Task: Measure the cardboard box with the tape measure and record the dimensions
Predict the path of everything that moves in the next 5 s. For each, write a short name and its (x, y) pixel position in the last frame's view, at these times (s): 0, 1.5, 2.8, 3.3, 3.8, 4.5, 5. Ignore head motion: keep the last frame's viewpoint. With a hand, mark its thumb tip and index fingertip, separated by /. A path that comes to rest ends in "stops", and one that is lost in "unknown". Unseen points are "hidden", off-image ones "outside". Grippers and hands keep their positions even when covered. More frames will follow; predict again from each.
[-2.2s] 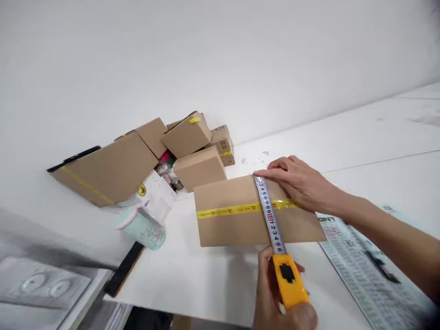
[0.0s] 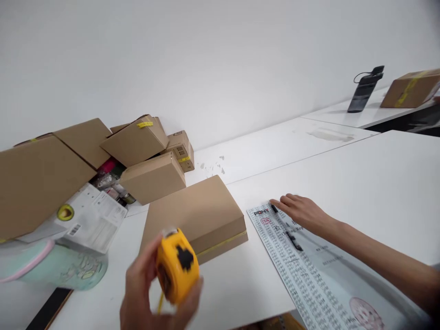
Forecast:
yellow tape measure: (177, 266) (176, 205) stops
black and white pen: (287, 228) (307, 195) (303, 195) (303, 194) (302, 193) stops
left hand: (187, 269)/(160, 237) (326, 276)/(298, 232) (326, 270)/(296, 230) stops
right hand: (290, 203)/(272, 204) (283, 209)/(294, 215) stops

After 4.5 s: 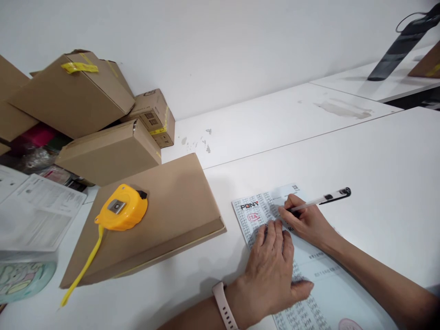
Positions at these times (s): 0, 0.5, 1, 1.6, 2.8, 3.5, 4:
black and white pen: (318, 202) (317, 201) (317, 200) (317, 200) (319, 199) (330, 202) (285, 222)
left hand: (319, 287)/(288, 232) (318, 286)/(288, 232) (318, 285)/(287, 231) (318, 285)/(287, 232) (317, 284)/(288, 231) (320, 287)/(288, 232) (290, 286)/(275, 250)
right hand: (276, 207)/(290, 216) (278, 208)/(291, 215) (279, 207)/(290, 215) (279, 207)/(291, 215) (280, 207)/(291, 213) (284, 202)/(291, 208) (291, 200)/(277, 189)

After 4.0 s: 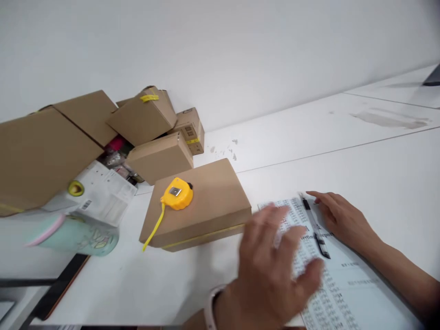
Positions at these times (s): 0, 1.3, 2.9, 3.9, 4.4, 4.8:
yellow tape measure: (177, 194) (136, 204) (136, 200) (229, 249) (225, 246) (227, 254)
left hand: (312, 255)/(300, 228) (124, 196)/(138, 202) (126, 197)/(137, 195) (212, 269)/(224, 229) (200, 260)/(219, 224) (201, 273)/(221, 230)
right hand: (319, 207)/(305, 195) (241, 165)/(253, 183) unknown

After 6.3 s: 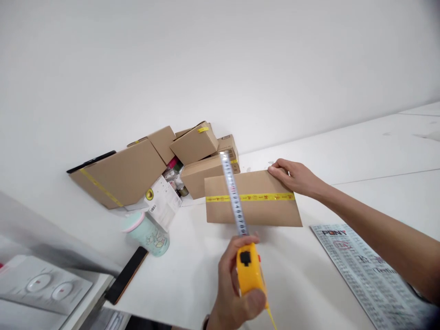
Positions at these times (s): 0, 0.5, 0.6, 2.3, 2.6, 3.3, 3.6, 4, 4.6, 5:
yellow tape measure: (250, 271) (264, 258) (265, 260) hidden outside (238, 257) (226, 201) (229, 197) stops
cardboard box with yellow tape stripe: (253, 199) (252, 190) (252, 190) (249, 216) (251, 211) stops
black and white pen: (401, 262) (401, 262) (401, 262) (401, 262) (401, 262) (401, 262) (406, 251) outside outside outside
left hand: (259, 294)/(251, 242) (271, 261)/(271, 232) (273, 263)/(272, 233) unknown
right hand: (269, 168)/(274, 176) (266, 160)/(261, 163) (266, 161)/(256, 159) (303, 223)/(280, 212) (358, 213)/(354, 237) (383, 233)/(409, 249) (381, 230)/(373, 232) (410, 226)/(417, 238) (374, 235)/(384, 242) (380, 240)/(405, 256)

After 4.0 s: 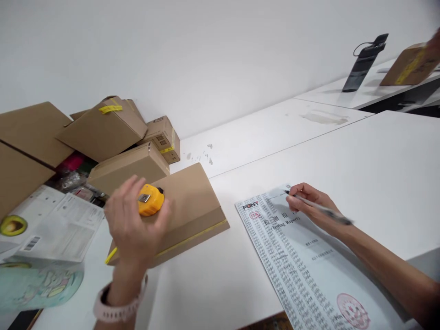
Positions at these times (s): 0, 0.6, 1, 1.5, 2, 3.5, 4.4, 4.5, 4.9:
black and white pen: (320, 208) (309, 205) (305, 193) (303, 195) (302, 194) (305, 194) stops
left hand: (171, 202)/(152, 183) (296, 259)/(281, 224) stops
right hand: (287, 193)/(291, 198) (270, 203)/(276, 205) (274, 205)/(286, 212) (274, 205)/(285, 212) (273, 207)/(287, 213) (277, 205)/(287, 211) stops

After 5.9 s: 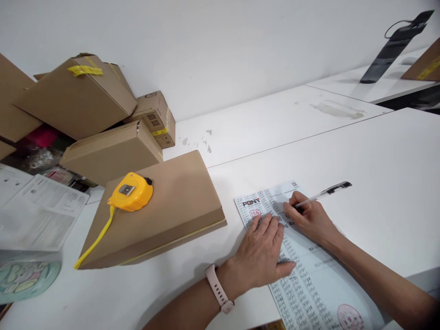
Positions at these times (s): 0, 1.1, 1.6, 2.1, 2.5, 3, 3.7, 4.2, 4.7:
yellow tape measure: (131, 192) (135, 189) (148, 230) outside outside (37, 239) (82, 218) (80, 217) outside
black and white pen: (320, 195) (288, 224) (288, 224) (288, 224) (288, 224) hidden hidden hidden hidden
right hand: (283, 204)/(296, 213) (299, 198)/(285, 187) (305, 214)/(290, 205) (273, 320)/(253, 315) (245, 160)/(257, 168) (191, 170)/(210, 178) (198, 168)/(206, 171) (197, 170)/(205, 174) (150, 166)/(170, 171)

